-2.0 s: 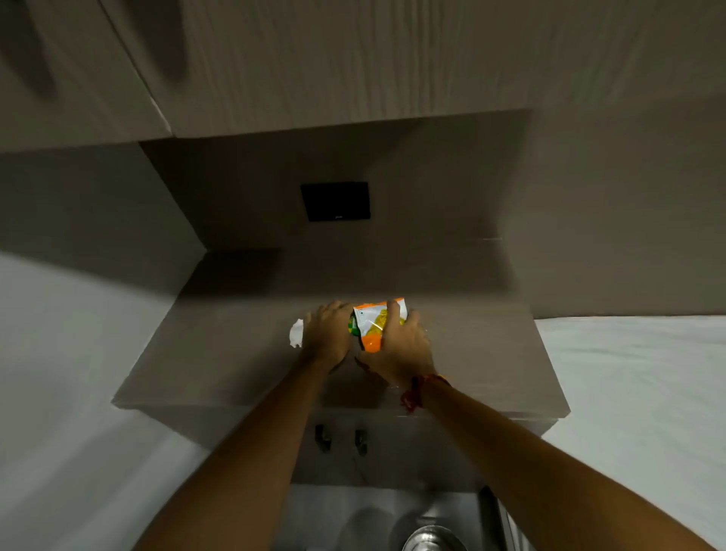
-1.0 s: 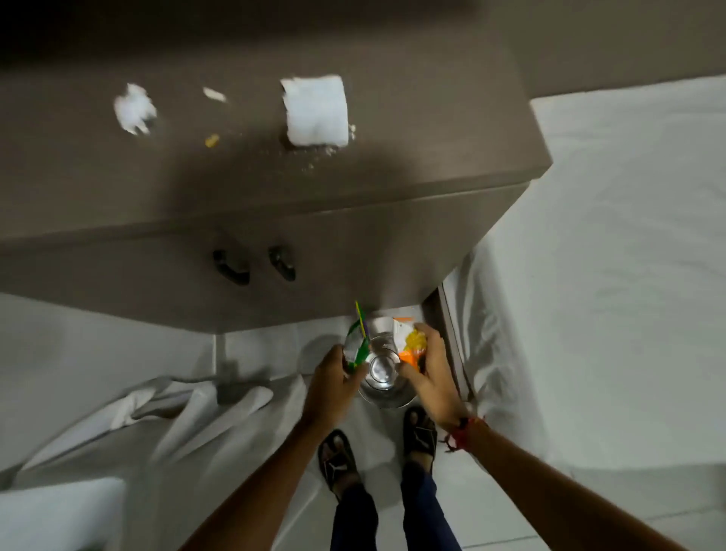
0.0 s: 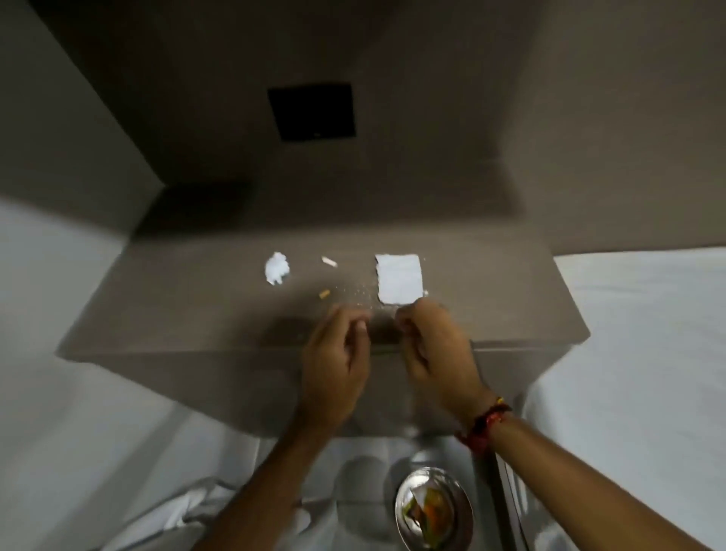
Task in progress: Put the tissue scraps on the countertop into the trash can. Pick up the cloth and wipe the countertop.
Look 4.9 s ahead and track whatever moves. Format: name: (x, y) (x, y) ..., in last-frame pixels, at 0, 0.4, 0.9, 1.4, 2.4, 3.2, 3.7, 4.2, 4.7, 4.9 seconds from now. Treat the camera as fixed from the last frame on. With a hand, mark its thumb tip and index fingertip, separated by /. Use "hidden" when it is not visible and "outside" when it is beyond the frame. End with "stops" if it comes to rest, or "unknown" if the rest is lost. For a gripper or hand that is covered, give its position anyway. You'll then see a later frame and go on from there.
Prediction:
crumpled white tissue: (277, 268) (284, 264) (412, 402) (415, 502) hidden hidden hidden hidden hidden hidden
square white tissue: (399, 278) (378, 268) (439, 397) (428, 520) hidden hidden hidden hidden hidden hidden
small white scrap: (329, 261) (329, 261) (329, 261) (329, 261) (329, 261) (415, 432) hidden hidden hidden hidden
left hand: (357, 320)/(365, 318) (276, 261)/(282, 257) (422, 398)/(421, 385) (425, 508)/(418, 505) (326, 277)/(313, 271) (399, 406)/(392, 412) (420, 506)/(411, 507) (367, 488)/(359, 467) outside outside
right hand: (409, 333)/(402, 323) (396, 271)/(388, 260) (442, 397)/(444, 403) (443, 513)/(444, 497) (352, 256)/(352, 247) (417, 432)/(421, 440) (447, 519)/(450, 508) (397, 528)/(391, 497) outside outside

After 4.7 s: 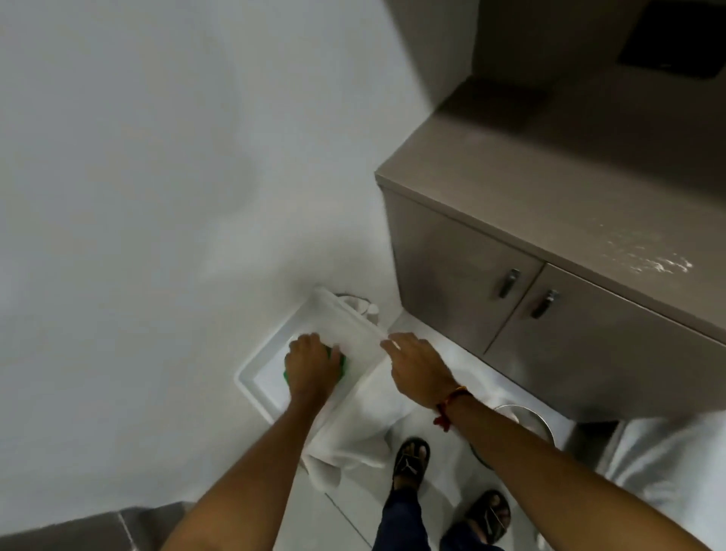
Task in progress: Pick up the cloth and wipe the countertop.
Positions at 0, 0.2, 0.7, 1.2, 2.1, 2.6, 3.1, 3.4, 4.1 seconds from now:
green cloth: (331, 361) (317, 363) (376, 317) (504, 412) (597, 370) (532, 190) (648, 232) (690, 284) (713, 354)
metal trash can: (518, 431) (518, 431) (518, 431) (518, 431) (580, 428) (596, 389) (594, 387) (601, 390) (618, 402)
left hand: (337, 345)/(322, 341) (339, 383)/(306, 351) (372, 344)/(367, 309) (484, 412)/(496, 393) (574, 389)/(589, 348) (534, 210)/(532, 178) (650, 250)/(655, 218) (676, 299)/(717, 274) (678, 325)/outside
right hand: (403, 372)/(390, 351) (392, 387)/(377, 363) (475, 383)/(468, 352) (502, 453)/(524, 431) (551, 481)/(571, 488) (606, 464)/(607, 460) (600, 442)/(595, 437) (610, 462)/(604, 451) (618, 462)/(609, 441)

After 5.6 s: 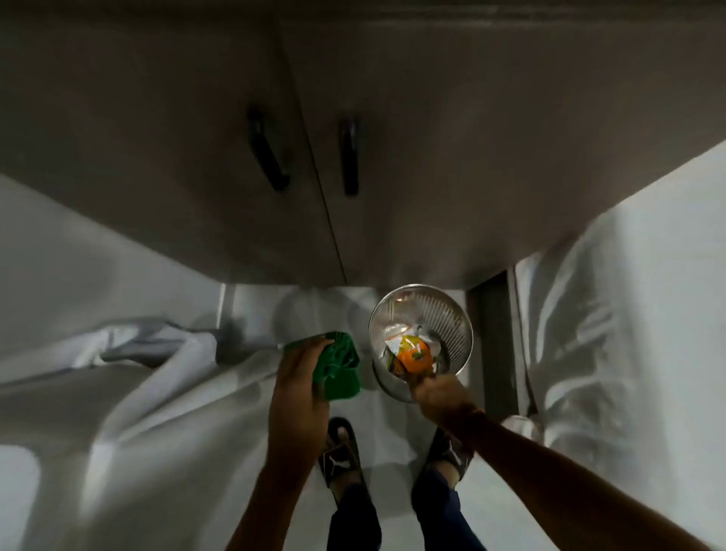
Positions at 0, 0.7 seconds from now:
metal trash can: (420, 342) (405, 339)
left hand: (314, 381)/(324, 342) (324, 396)/(344, 347)
right hand: (418, 384)/(427, 395) (365, 308)/(329, 352)

